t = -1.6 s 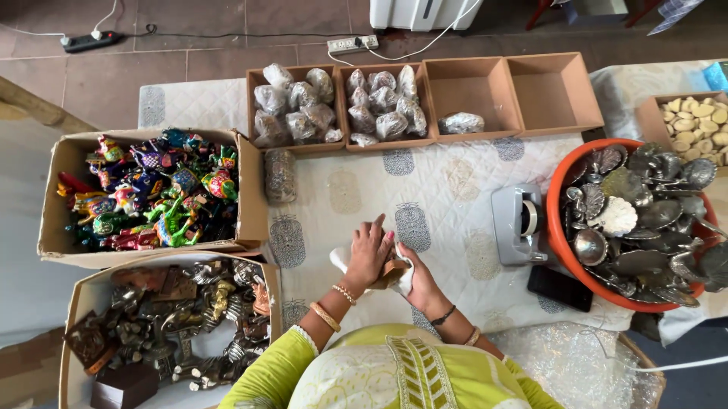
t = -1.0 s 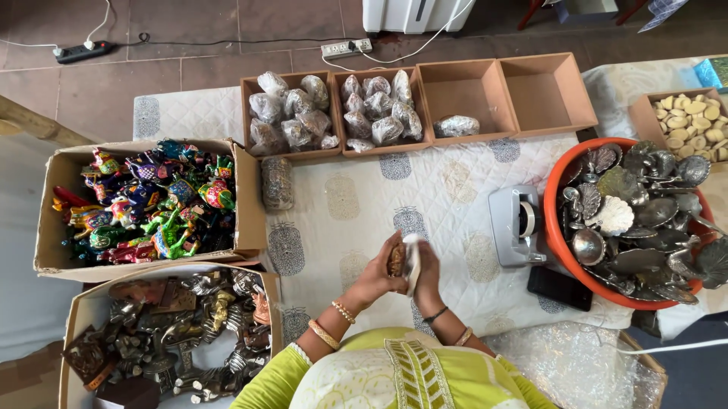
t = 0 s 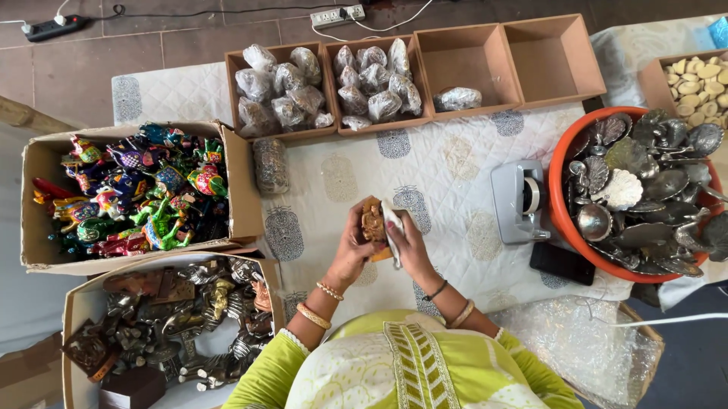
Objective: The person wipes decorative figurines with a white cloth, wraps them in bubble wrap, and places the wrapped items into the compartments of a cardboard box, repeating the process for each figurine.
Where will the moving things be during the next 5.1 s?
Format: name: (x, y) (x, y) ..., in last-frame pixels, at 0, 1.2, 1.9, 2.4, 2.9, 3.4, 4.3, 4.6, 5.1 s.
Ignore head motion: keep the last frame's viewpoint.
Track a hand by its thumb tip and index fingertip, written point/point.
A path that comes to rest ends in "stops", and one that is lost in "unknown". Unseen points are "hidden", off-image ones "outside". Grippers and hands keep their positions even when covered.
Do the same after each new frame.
copper figurine on wooden base: (373, 227) (366, 231) (362, 222) (388, 222) (359, 229) (372, 217) (369, 207) (378, 196) (378, 196)
white wiping cloth: (392, 231) (402, 232) (400, 243) (395, 252) (392, 257) (400, 214) (450, 187) stops
left hand: (380, 248)/(370, 200) (363, 225)/(360, 208) (356, 215)/(355, 206) (375, 218)/(368, 206) (347, 219)/(344, 211) (374, 214)/(377, 207) (356, 234)/(346, 202) (355, 228)/(347, 202) (358, 248)/(355, 238)
right hand: (389, 224)/(388, 216) (407, 237)/(408, 233) (419, 223)/(399, 228) (394, 242)/(407, 212) (406, 243)/(405, 241) (377, 235)/(387, 211) (461, 241)/(477, 217) (486, 309)/(489, 304) (504, 289)/(514, 284)

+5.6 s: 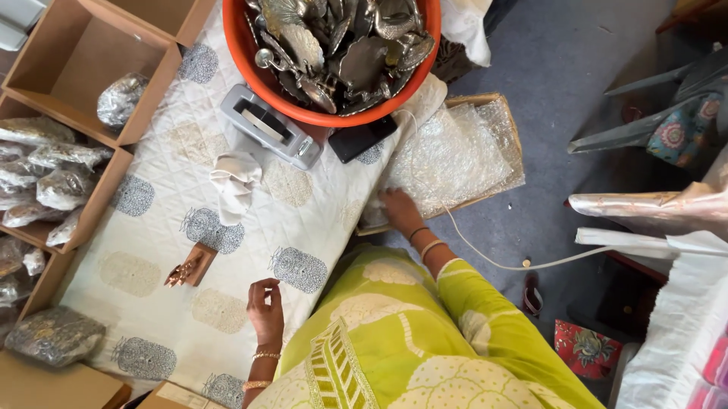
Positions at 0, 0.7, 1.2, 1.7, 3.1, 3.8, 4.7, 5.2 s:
large bubble wrap sheet: (444, 159) (449, 163) (447, 166) (444, 169) (438, 175) (425, 198) (442, 189) (448, 175)
left hand: (274, 285)/(275, 282) (342, 258)/(347, 254) (351, 254)/(354, 251) (360, 258)/(363, 255) (383, 231)/(390, 226) (392, 221)/(387, 201) (408, 204)/(401, 199) (403, 225)/(401, 203)
right hand: (384, 207)/(381, 197) (384, 217)/(387, 204) (434, 167)/(433, 160) (440, 187)/(437, 157) (428, 198)/(432, 194) (447, 180)/(440, 181) (452, 186)/(469, 177) (480, 182)/(482, 164)

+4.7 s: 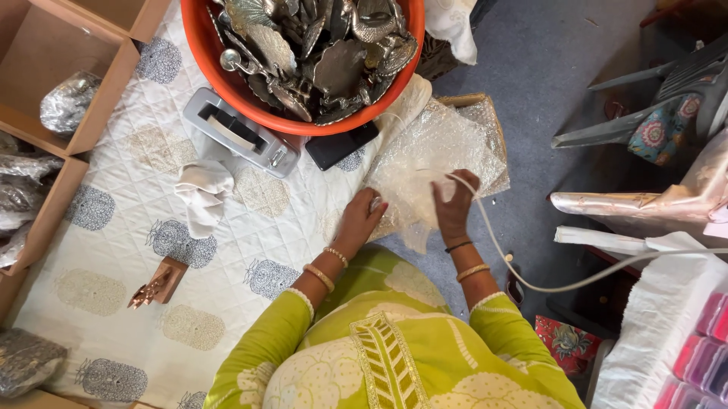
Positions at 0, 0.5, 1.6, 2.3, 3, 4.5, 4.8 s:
clear bubble wrap sheet: hidden hidden hidden hidden (377, 211) (301, 256) (297, 273)
large bubble wrap sheet: (419, 187) (425, 172) (424, 160) (435, 159) (432, 155) (420, 160) (413, 151)
left hand: (385, 204)/(377, 200) (381, 225)/(378, 204) (370, 245)/(372, 236) (368, 222)/(370, 223) (370, 235)/(372, 229) (246, 273)/(256, 267) (244, 286)/(256, 280)
right hand: (429, 184)/(446, 174) (457, 178)/(458, 160) (409, 175)/(409, 170) (398, 204)/(404, 174) (404, 190)/(402, 170) (396, 183)/(404, 163) (349, 192)/(352, 167)

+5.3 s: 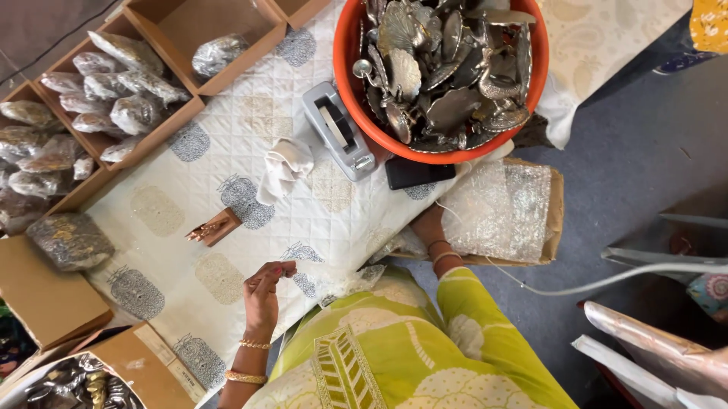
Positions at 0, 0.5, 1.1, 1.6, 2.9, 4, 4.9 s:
clear bubble wrap sheet: (333, 276) (326, 279) (282, 280) (262, 275) (249, 258) (227, 264) (227, 261)
left hand: (277, 272)/(289, 270) (263, 278)/(276, 272) (226, 267)/(238, 260) (248, 280)/(220, 259) (244, 311)/(244, 284) (188, 267)/(201, 276) (192, 264)/(208, 272)
right hand: (403, 211)/(412, 192) (410, 194)/(428, 177) (408, 242)/(416, 238) (264, 251)/(261, 233) (269, 204)/(271, 200) (235, 219)/(231, 214) (240, 211)/(239, 200)

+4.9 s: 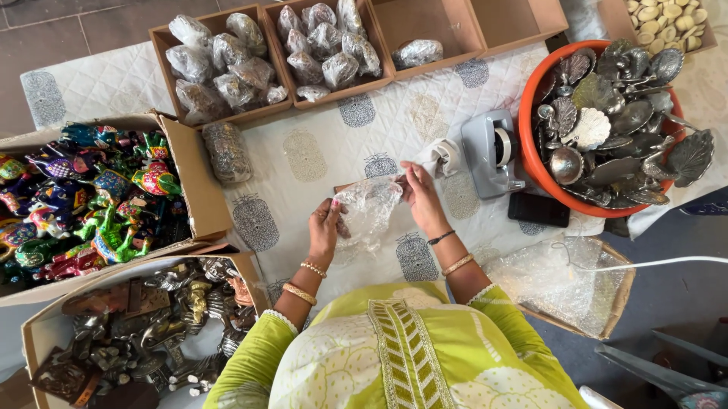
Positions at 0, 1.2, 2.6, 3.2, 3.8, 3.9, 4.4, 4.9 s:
copper figurine on wooden base: (347, 190) (347, 190) (347, 190) (347, 190) (353, 191) (361, 180) (373, 183) (355, 201)
clear bubble wrap sheet: (367, 210) (357, 228) (367, 227) (363, 220) (360, 219) stops
left hand: (338, 201)/(345, 214) (328, 196)/(327, 187) (355, 216)/(346, 213) (351, 235)/(353, 213) (353, 243)/(330, 193) (354, 242)/(329, 191) (362, 222)/(331, 169) (351, 219)/(322, 170)
right hand: (404, 174)/(399, 165) (380, 215)/(380, 210) (388, 205)/(385, 207) (388, 201)/(387, 199) (357, 195)/(358, 183) (365, 182)/(368, 176) (375, 190)/(381, 168) (370, 207)/(358, 196)

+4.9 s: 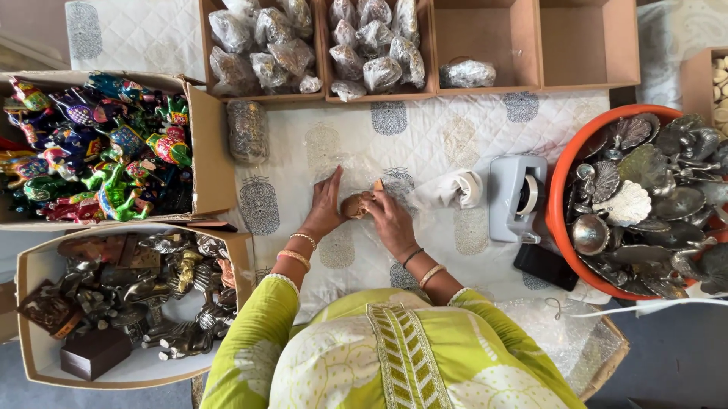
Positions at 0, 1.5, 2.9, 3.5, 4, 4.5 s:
copper figurine on wooden base: (362, 203) (373, 198) (382, 199) (383, 197) (376, 199) (380, 203)
clear bubble wrap sheet: (364, 216) (364, 216) (376, 201) stops
left hand: (354, 220)/(337, 165) (348, 220)/(358, 178) (387, 234)/(398, 220) (368, 219)/(380, 200) stops
right hand: (375, 213)/(366, 199) (381, 222)/(383, 192) (393, 231)/(393, 193) (395, 181)/(391, 173) (384, 188)/(382, 183) (384, 219)/(386, 201)

